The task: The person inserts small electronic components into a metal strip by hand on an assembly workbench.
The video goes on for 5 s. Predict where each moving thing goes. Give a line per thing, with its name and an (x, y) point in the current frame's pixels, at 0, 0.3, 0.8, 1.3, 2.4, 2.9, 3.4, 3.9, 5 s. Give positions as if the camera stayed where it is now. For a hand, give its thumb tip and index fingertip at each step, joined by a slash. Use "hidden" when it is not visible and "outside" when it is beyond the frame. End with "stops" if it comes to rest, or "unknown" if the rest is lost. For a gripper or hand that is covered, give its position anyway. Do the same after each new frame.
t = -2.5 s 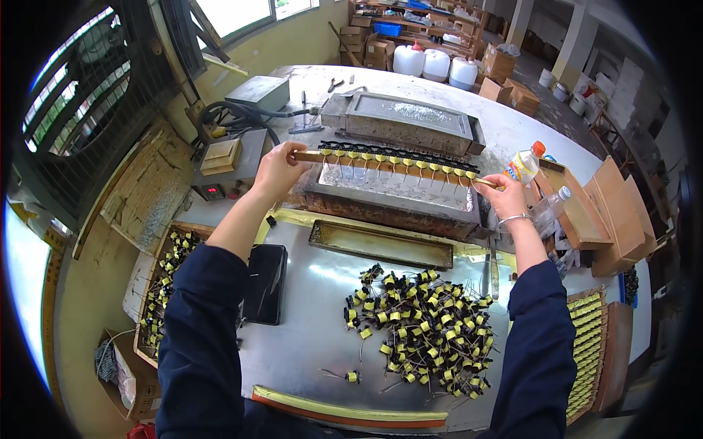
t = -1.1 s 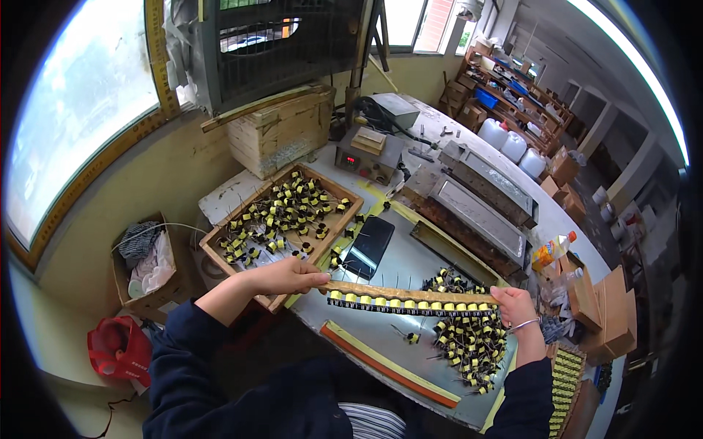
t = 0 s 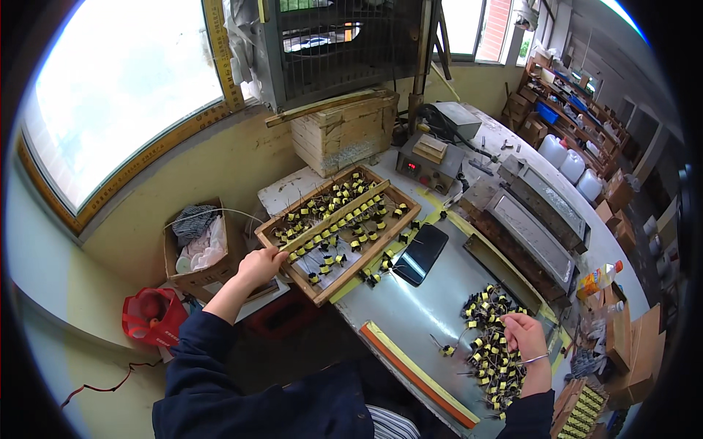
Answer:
yellow and black wired coil: (448, 350) (448, 350) (448, 350) (448, 350) (435, 371) (429, 369) (435, 365) (418, 368) (421, 367)
left hand: (286, 254)/(277, 260) (293, 262)/(277, 266) (283, 263)/(272, 271) (282, 272)/(275, 268) (432, 374)/(433, 364) (429, 376)/(439, 362) (435, 370)/(442, 359) (416, 371)/(424, 360) (435, 353)/(443, 340)
right hand: (507, 320)/(502, 320) (515, 334)/(509, 335) (506, 340)/(500, 341) (486, 361)/(482, 359) (438, 366)/(441, 361) (442, 375)/(446, 372) (451, 372)/(455, 371) (455, 359)/(464, 351) (439, 352)/(440, 347)

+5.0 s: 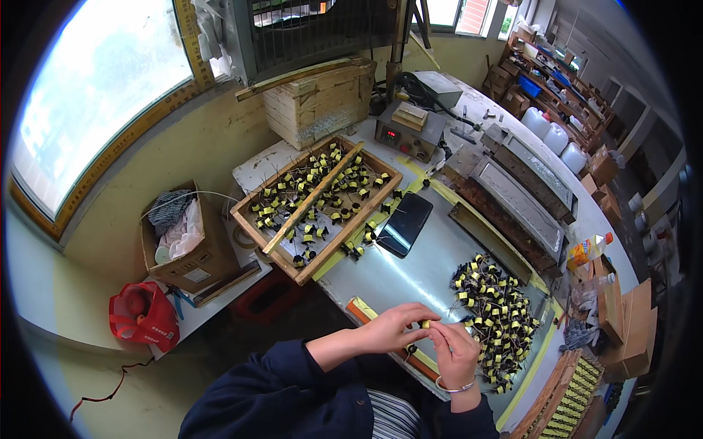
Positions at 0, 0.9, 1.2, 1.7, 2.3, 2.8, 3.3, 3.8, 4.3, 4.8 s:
yellow and black wired coil: (425, 325) (404, 332) (420, 338) stops
yellow and black wired coil: hidden hidden hidden (434, 329) (420, 310) (427, 314) (427, 322) (404, 326) (414, 337) (414, 337)
left hand: (430, 334)/(437, 318) (396, 339)/(408, 326) (397, 346)/(414, 333) (431, 341)/(433, 326) (421, 318)/(420, 304) (426, 325)/(434, 309) (419, 333)/(429, 318) (393, 332)/(403, 320) (399, 330)/(413, 324) (422, 325)/(427, 310)
right hand: (433, 332)/(434, 327) (453, 319)/(458, 312) (458, 325)/(456, 323) (433, 333)/(437, 319) (439, 330)/(442, 324) (439, 325)/(438, 319) (434, 326)/(435, 324) (471, 307)/(481, 297) (473, 308)/(475, 301) (455, 319)/(457, 314)

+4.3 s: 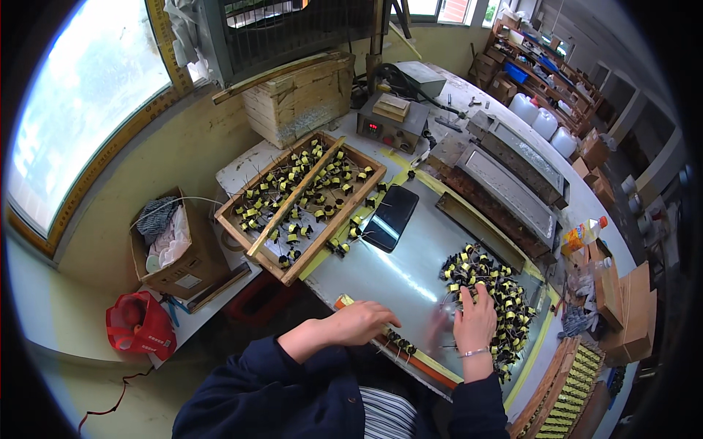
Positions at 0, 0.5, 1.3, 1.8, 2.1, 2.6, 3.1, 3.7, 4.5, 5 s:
yellow and black wired coil: hidden (438, 314) (417, 324) (380, 313) (390, 334) (395, 337) stops
yellow and black wired coil: hidden hidden hidden hidden hidden hidden (415, 315) (401, 320) stops
left hand: (383, 332)/(397, 325) (404, 328)/(410, 312) (410, 332)/(421, 317) (380, 323)/(388, 309) (379, 340)/(394, 328) (417, 332)/(423, 316) (409, 323)/(422, 305) (404, 302)/(409, 318) (403, 340)/(417, 323) unknown
right hand: (462, 307)/(463, 299) (441, 319)/(443, 314) (421, 329)/(425, 326) (437, 328)/(444, 314) (455, 331)/(458, 325) (423, 331)/(426, 316) (421, 330)/(425, 322) (415, 337)/(422, 330) (414, 335)/(421, 334) (413, 327)/(423, 327)

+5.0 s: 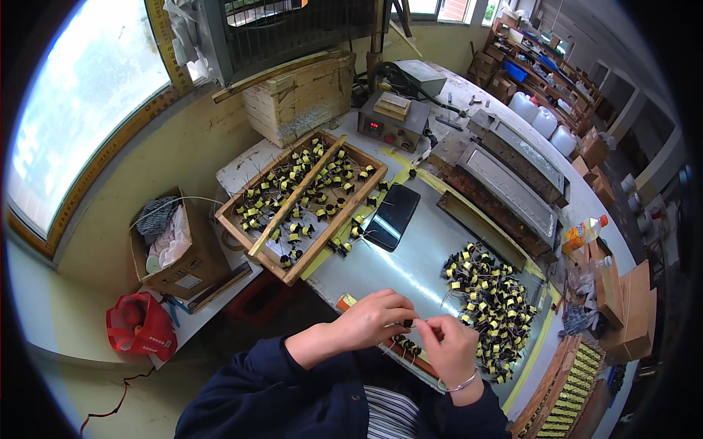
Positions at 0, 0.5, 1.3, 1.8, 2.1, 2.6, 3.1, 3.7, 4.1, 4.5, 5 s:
yellow and black wired coil: (408, 323) (388, 311) (406, 336) (436, 324) stops
yellow and black wired coil: hidden hidden (451, 335) (466, 316) (455, 316) (450, 305) (442, 301) (412, 317) (428, 321) stops
right hand: (416, 327)/(426, 327) (424, 331)/(433, 321) (455, 343)/(458, 344) (461, 328)/(465, 331) (449, 330)/(452, 325) (448, 320)/(447, 320) (445, 311)/(448, 313) (463, 319)/(470, 307) (445, 325)/(448, 318) (438, 327)/(445, 316) (442, 326)/(448, 326)

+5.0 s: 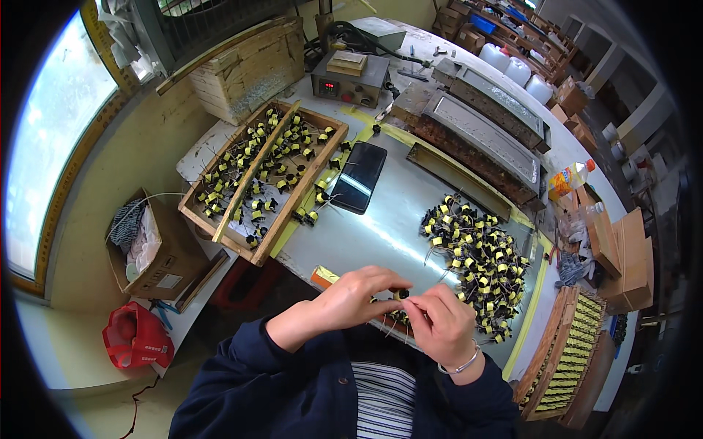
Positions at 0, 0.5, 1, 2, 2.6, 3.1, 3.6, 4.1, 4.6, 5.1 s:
yellow and black wired coil: (401, 293) (383, 279) (362, 296) hidden (383, 303) stops
yellow and black wired coil: hidden hidden hidden (401, 289) (367, 274) (356, 291) hidden hidden hidden (377, 300)
yellow and black wired coil: hidden hidden hidden hidden hidden (436, 241) (411, 273) (401, 291) (400, 290) (336, 277)
left hand: (396, 303)/(405, 284) (381, 291)/(384, 274) (351, 301)/(365, 290) (400, 298)/(407, 278) (368, 287)/(373, 270) (344, 297)/(360, 282) (377, 285)/(381, 267) (404, 299)/(409, 283) (400, 296)/(403, 280) (339, 288)/(347, 274)
right hand: (408, 301)/(416, 301) (391, 309)/(397, 297) (446, 278)/(445, 275) (417, 292)/(421, 291) (406, 293)/(409, 283) (431, 261)/(427, 256) (419, 271)/(427, 273) (417, 296)/(420, 291) (418, 292)/(422, 289) (448, 299)/(451, 285)

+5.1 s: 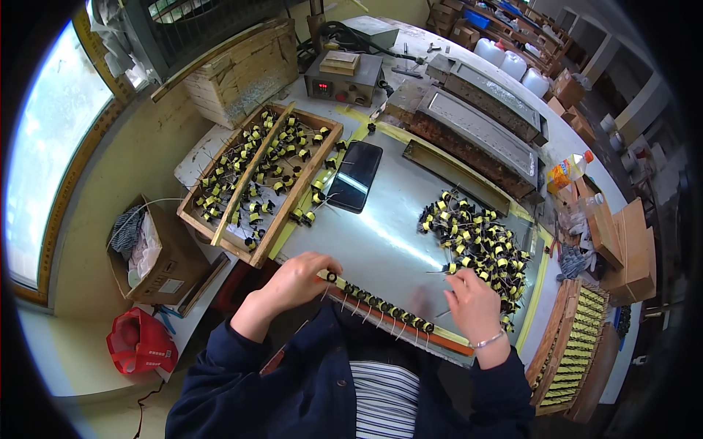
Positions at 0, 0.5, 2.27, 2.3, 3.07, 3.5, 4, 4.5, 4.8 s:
yellow and black wired coil: (330, 275) (351, 290) (365, 296) stops
yellow and black wired coil: hidden hidden (345, 287) (349, 289) hidden hidden hidden (367, 296) (367, 296)
yellow and black wired coil: hidden hidden hidden hidden (411, 294) (406, 292) (407, 292) (346, 270) (356, 291)
left hand: (334, 286)/(340, 272) (344, 297)/(357, 281) (336, 293)/(346, 280) (340, 295)/(351, 282) (410, 305)/(411, 301) (407, 302)/(414, 278) (404, 298)/(410, 281) (348, 279)/(353, 262) (347, 298)/(361, 283)
right hand: (444, 295)/(446, 281) (444, 277)/(444, 272) (455, 301)/(455, 287) (454, 301)/(454, 288) (414, 312)/(422, 293) (424, 299)/(431, 291) (426, 298)/(423, 293) (441, 302)/(445, 289) (464, 315)/(462, 307)

